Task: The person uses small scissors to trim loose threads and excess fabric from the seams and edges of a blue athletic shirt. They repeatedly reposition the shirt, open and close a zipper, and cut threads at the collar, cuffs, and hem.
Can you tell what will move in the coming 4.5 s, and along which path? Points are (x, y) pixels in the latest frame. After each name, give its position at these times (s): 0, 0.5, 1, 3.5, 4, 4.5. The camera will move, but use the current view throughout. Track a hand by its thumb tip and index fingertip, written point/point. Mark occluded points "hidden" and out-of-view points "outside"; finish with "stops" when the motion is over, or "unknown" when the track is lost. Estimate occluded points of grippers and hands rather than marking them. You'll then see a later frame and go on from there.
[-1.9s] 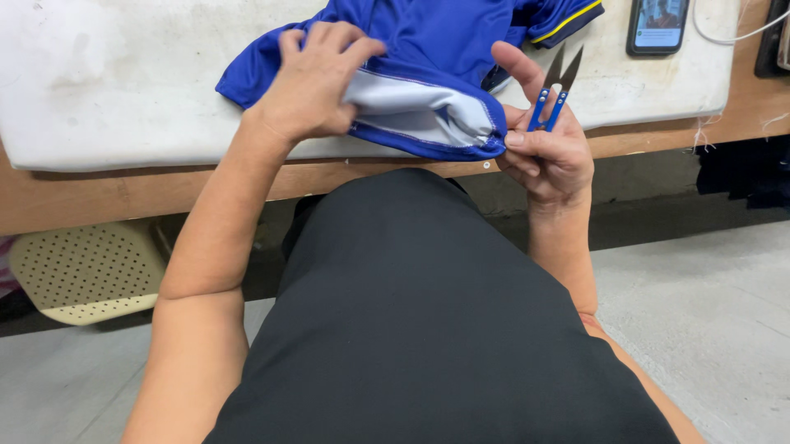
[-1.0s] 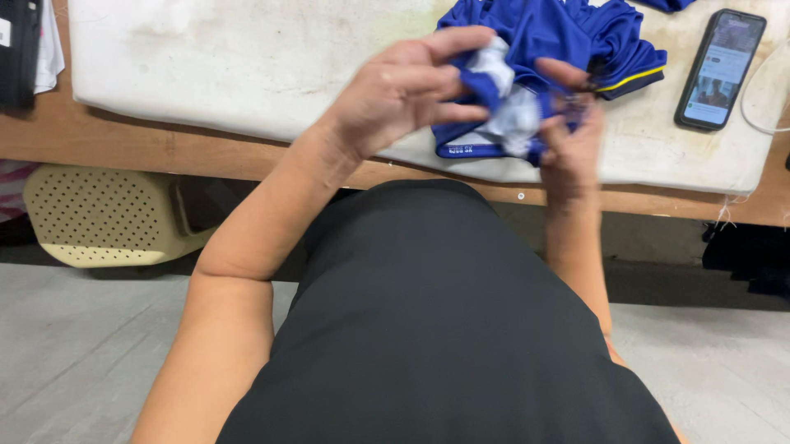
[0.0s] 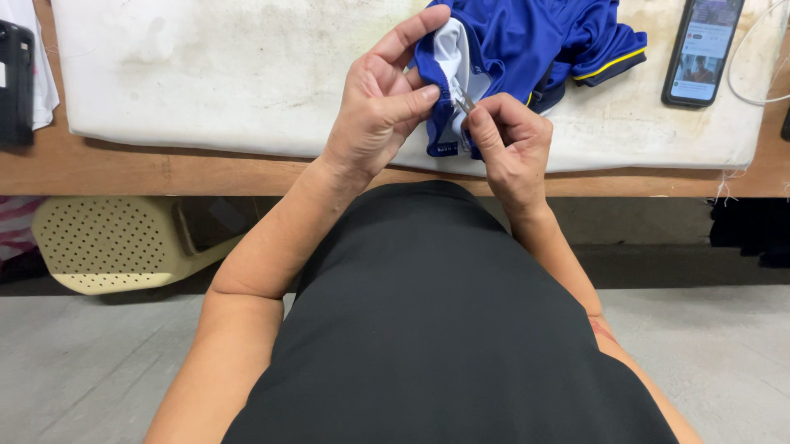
small blue-handled thread snips: (469, 109) (462, 107) (460, 106) (516, 102) (403, 130) (436, 45)
blue athletic shirt with yellow trim: (525, 52) (519, 53) (516, 53) hidden (422, 64) (421, 53)
left hand: (439, 95)/(442, 13) (433, 97)/(431, 19) (429, 94)/(426, 19) unknown
right hand: (472, 110)/(469, 124) (462, 112)/(464, 124) (457, 109)/(465, 120) (524, 114)/(517, 94) (406, 133)/(401, 126) (425, 32)/(434, 26)

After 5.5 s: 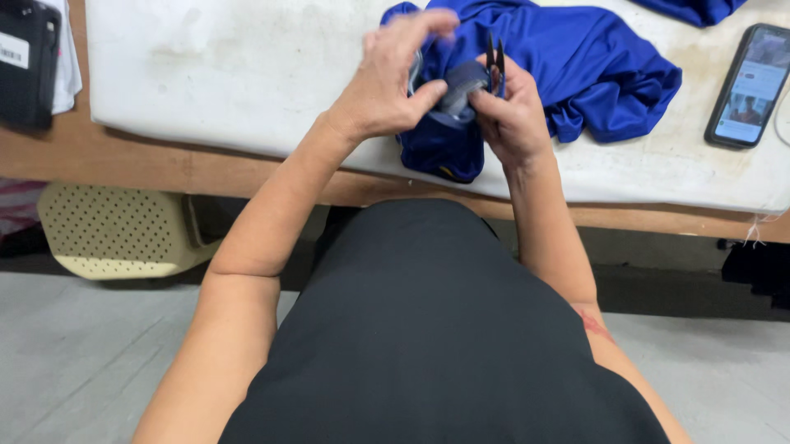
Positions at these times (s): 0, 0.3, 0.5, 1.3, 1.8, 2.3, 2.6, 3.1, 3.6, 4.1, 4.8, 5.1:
small blue-handled thread snips: (496, 68) (539, 74) (538, 81) (562, 79) (493, 104) (497, 102) (492, 106) (604, 24) (489, 150) (617, 120) (548, 110) (539, 98)
blue athletic shirt with yellow trim: (543, 74) (565, 70) (567, 72) (573, 68) (570, 66) (573, 69) (572, 72) (543, 70) (524, 74) (523, 76) (566, 56) (563, 55)
left hand: (439, 91)/(449, 29) (455, 115)/(460, 95) (438, 85)/(456, 81) (458, 110)/(470, 75) (454, 105)/(477, 60) (474, 103)/(474, 58) (477, 100)/(480, 58) (443, 41)/outside (380, 82)/(357, 71) (347, 51)/(343, 27) (463, 63)/(470, 50) (452, 69)/outside
right hand: (472, 92)/(473, 70) (527, 78)/(515, 85) (511, 100)/(504, 91) (532, 85)/(525, 83) (492, 103)/(494, 117) (494, 107)/(499, 112) (489, 107)/(496, 121) outside/(572, 19) (470, 153)/(495, 143) (581, 136)/(591, 126) (509, 103)/(534, 86) (497, 110)/(507, 96)

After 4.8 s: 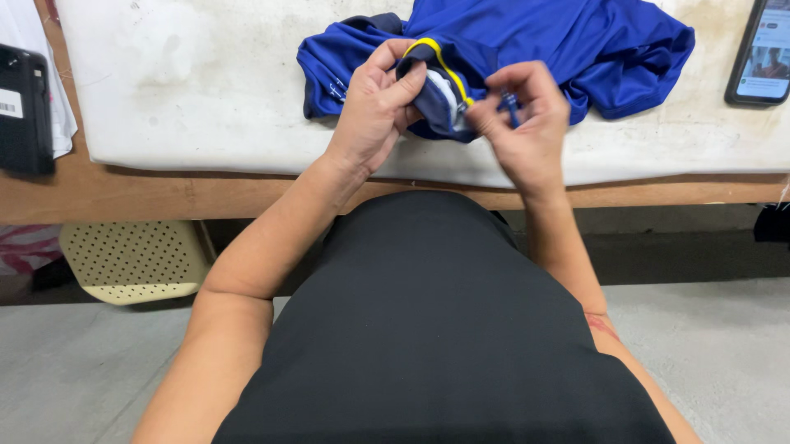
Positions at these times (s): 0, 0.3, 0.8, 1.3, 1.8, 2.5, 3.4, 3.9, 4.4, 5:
small blue-handled thread snips: (509, 106) (499, 95) (483, 108) (430, 111) (427, 121) (444, 119) (532, 36) hidden hidden (562, 84)
blue athletic shirt with yellow trim: (518, 49) (516, 48) (501, 36) (453, 54) (430, 65) (458, 63) (476, 63) (454, 60) (443, 41) (429, 26)
left hand: (417, 70)/(423, 56) (403, 80)/(377, 14) (450, 113)/(443, 96) (399, 114)/(407, 102) (376, 122)/(389, 112) (420, 119)/(430, 111) (382, 79)/(387, 67) (270, 62)/(277, 42) (305, 71)/(302, 30) (319, 87)/(323, 82)
right hand: (469, 104)/(491, 84) (459, 112)/(467, 96) (458, 112)/(475, 81) (415, 116)/(432, 108) (409, 123)/(421, 116) (442, 118)/(446, 122) (529, 40)/(531, 54) (674, 37)/(680, 33) outside (557, 88)/(555, 90)

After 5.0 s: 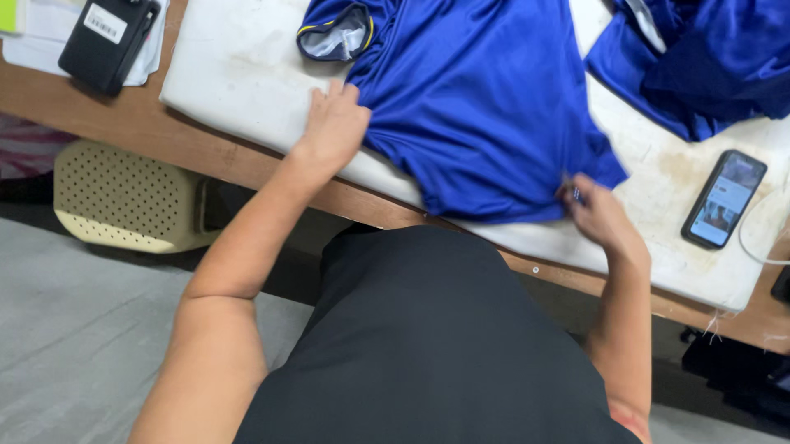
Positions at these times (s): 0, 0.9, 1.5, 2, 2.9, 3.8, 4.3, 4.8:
small blue-handled thread snips: (571, 190) (553, 214) (623, 247) (677, 273) (570, 223) (566, 220) (572, 211) (586, 199)
blue athletic shirt with yellow trim: (475, 105) (462, 88) (556, 179) (549, 161) (539, 139) (540, 137) (544, 133) (521, 136)
left hand: (362, 122)/(367, 118) (498, 214)/(520, 195) (364, 51)/(404, 22) unknown
right hand: (567, 192)/(565, 193) (512, 233)/(525, 205) (695, 279)/(719, 275) (639, 254)/(658, 251) (561, 218)/(571, 223) (550, 220)/(567, 225) (558, 206)/(573, 212) (577, 186)/(585, 194)

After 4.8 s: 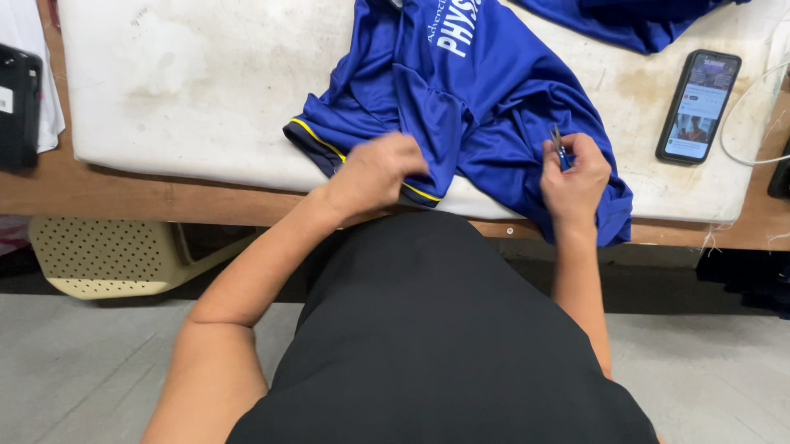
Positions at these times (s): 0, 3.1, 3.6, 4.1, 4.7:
small blue-handled thread snips: (560, 149) outside hidden hidden hidden
blue athletic shirt with yellow trim: (475, 105) outside hidden hidden hidden
left hand: (403, 169)/(424, 169) outside outside outside (185, 86)/(219, 65)
right hand: (549, 138)/(559, 145) outside unknown

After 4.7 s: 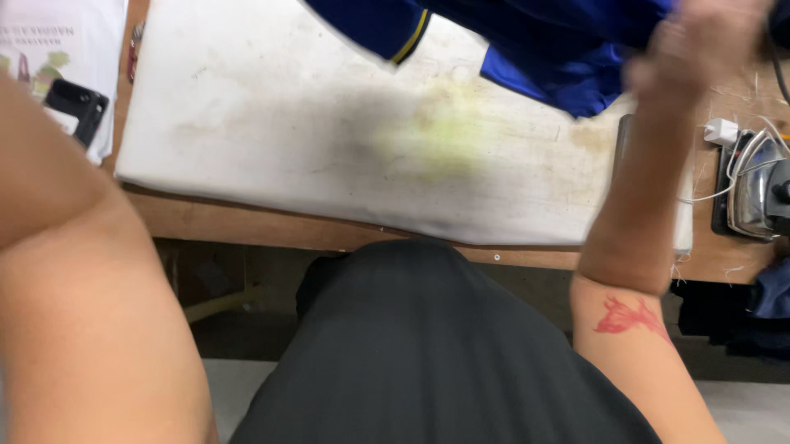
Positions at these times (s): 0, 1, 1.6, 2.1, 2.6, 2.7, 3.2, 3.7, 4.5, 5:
small blue-handled thread snips: hidden (437, 140) (433, 119) (357, 106) (354, 108) (360, 95) (376, 100) (397, 107) (424, 105) (438, 117)
blue athletic shirt with yellow trim: (506, 22) (436, 167) (424, 170) (429, 163) (433, 156) (434, 158) (435, 157) (433, 151) (431, 155) (445, 175)
left hand: (257, 110)/(285, 97) (357, 118)/(359, 111) (311, 102)/(315, 91) unknown
right hand: (642, 2)/outside (435, 131)/(436, 131) (435, 112)/(426, 127) (353, 110)/(364, 108) (355, 110)/(367, 109) (362, 101)/(370, 104) (374, 96)/(375, 96) (371, 115)/(373, 103) (418, 114)/(420, 121) (432, 131)/(433, 141)

